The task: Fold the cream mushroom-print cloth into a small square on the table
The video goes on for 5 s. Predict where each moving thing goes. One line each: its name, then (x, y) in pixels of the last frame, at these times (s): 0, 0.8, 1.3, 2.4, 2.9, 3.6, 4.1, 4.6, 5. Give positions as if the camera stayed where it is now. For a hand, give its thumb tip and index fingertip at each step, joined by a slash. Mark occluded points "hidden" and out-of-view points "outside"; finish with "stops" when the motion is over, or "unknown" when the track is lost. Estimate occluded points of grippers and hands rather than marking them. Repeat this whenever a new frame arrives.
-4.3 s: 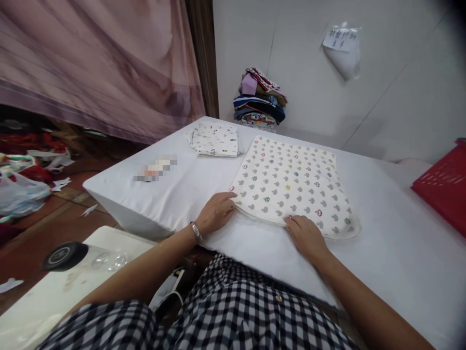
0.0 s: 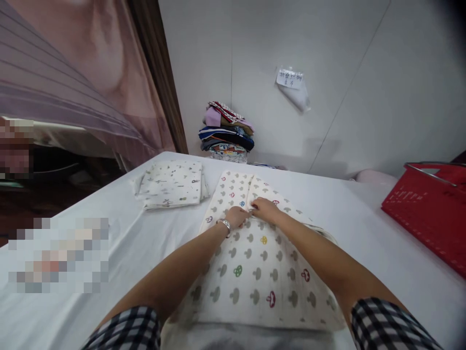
cream mushroom-print cloth: (256, 238) (259, 236) (258, 234) (264, 226) (264, 228) (263, 229) (262, 225) (263, 221) (264, 228)
left hand: (251, 215)/(247, 218) (252, 208)/(250, 208) (250, 204)/(250, 206) (225, 176)/(221, 175) (219, 170)/(219, 174) (230, 176)/(226, 170) (232, 188)/(226, 182) (218, 231)/(219, 217) (314, 318)/(308, 287)
right hand: (251, 212)/(253, 210) (255, 210)/(257, 213) (258, 205)/(262, 209) (307, 168)/(305, 173) unknown

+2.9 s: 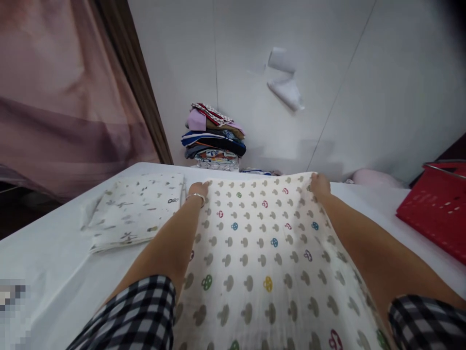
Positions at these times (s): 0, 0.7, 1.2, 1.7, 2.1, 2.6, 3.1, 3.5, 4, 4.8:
left hand: (206, 183)/(206, 188) (219, 190)/(214, 182) (222, 206)/(215, 197) (203, 276)/(205, 251) outside outside outside outside outside outside

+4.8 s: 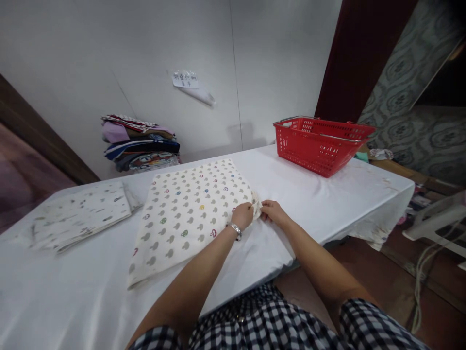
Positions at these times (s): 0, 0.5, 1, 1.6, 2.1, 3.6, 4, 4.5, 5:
left hand: (251, 206)/(253, 212) (257, 213)/(258, 211) (258, 214)/(260, 210) (222, 234)/(230, 226) (161, 267)/(183, 246) (163, 242)/(163, 231) (161, 239)/(157, 226) unknown
right hand: (261, 210)/(259, 208) (262, 209)/(261, 208) (259, 205)/(261, 208) (264, 209)/(263, 202) (269, 214)/(264, 214) (224, 196)/(226, 186) (219, 190)/(223, 183) (216, 177)/(221, 171) (200, 175)/(204, 170)

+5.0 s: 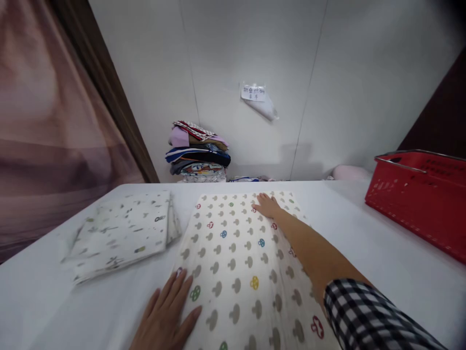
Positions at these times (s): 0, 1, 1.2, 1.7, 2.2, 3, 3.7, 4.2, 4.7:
cream mushroom-print cloth: (252, 259) (252, 259) (252, 259) (252, 259) (262, 307) (266, 318) (264, 311) (260, 293) (257, 278)
left hand: (190, 314)/(192, 278) (197, 312)/(195, 279) (198, 311)/(195, 279) (187, 302)/(189, 279) outside outside outside (163, 328)/(160, 323) (193, 290)/(186, 268)
right hand: (253, 204)/(256, 196) (230, 217)/(234, 208) (238, 248)/(240, 231) (266, 298)/(264, 265) outside outside outside outside outside

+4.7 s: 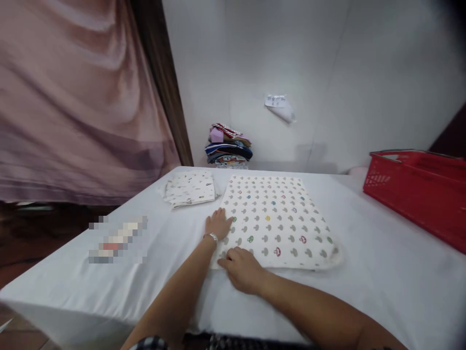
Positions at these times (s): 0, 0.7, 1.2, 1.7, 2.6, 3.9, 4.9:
left hand: (231, 218)/(226, 210) (231, 214)/(225, 208) (240, 256)/(241, 243) (243, 260)/(242, 248) (240, 268)/(243, 252) (200, 278)/(219, 268) (242, 190)/(238, 188)
right hand: (230, 272)/(219, 267) (358, 256)/(349, 250) (339, 242)/(339, 245) (341, 243)/(341, 244) (333, 239)/(337, 233) (347, 264)/(343, 262) (277, 236)/(270, 223)

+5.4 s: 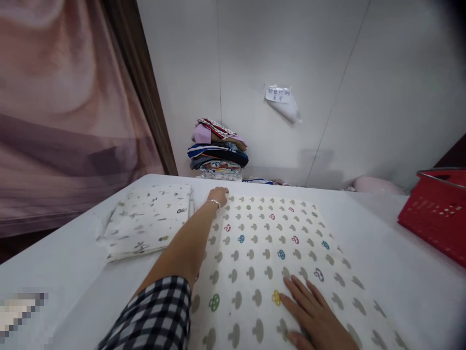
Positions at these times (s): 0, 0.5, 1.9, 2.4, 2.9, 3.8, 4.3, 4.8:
right hand: (293, 335)/(280, 297) (295, 337)/(281, 299) (294, 335)/(280, 296) (294, 334)/(280, 296) (292, 333)/(279, 295) (295, 339)/(284, 296) outside/(287, 323) outside/(287, 325)

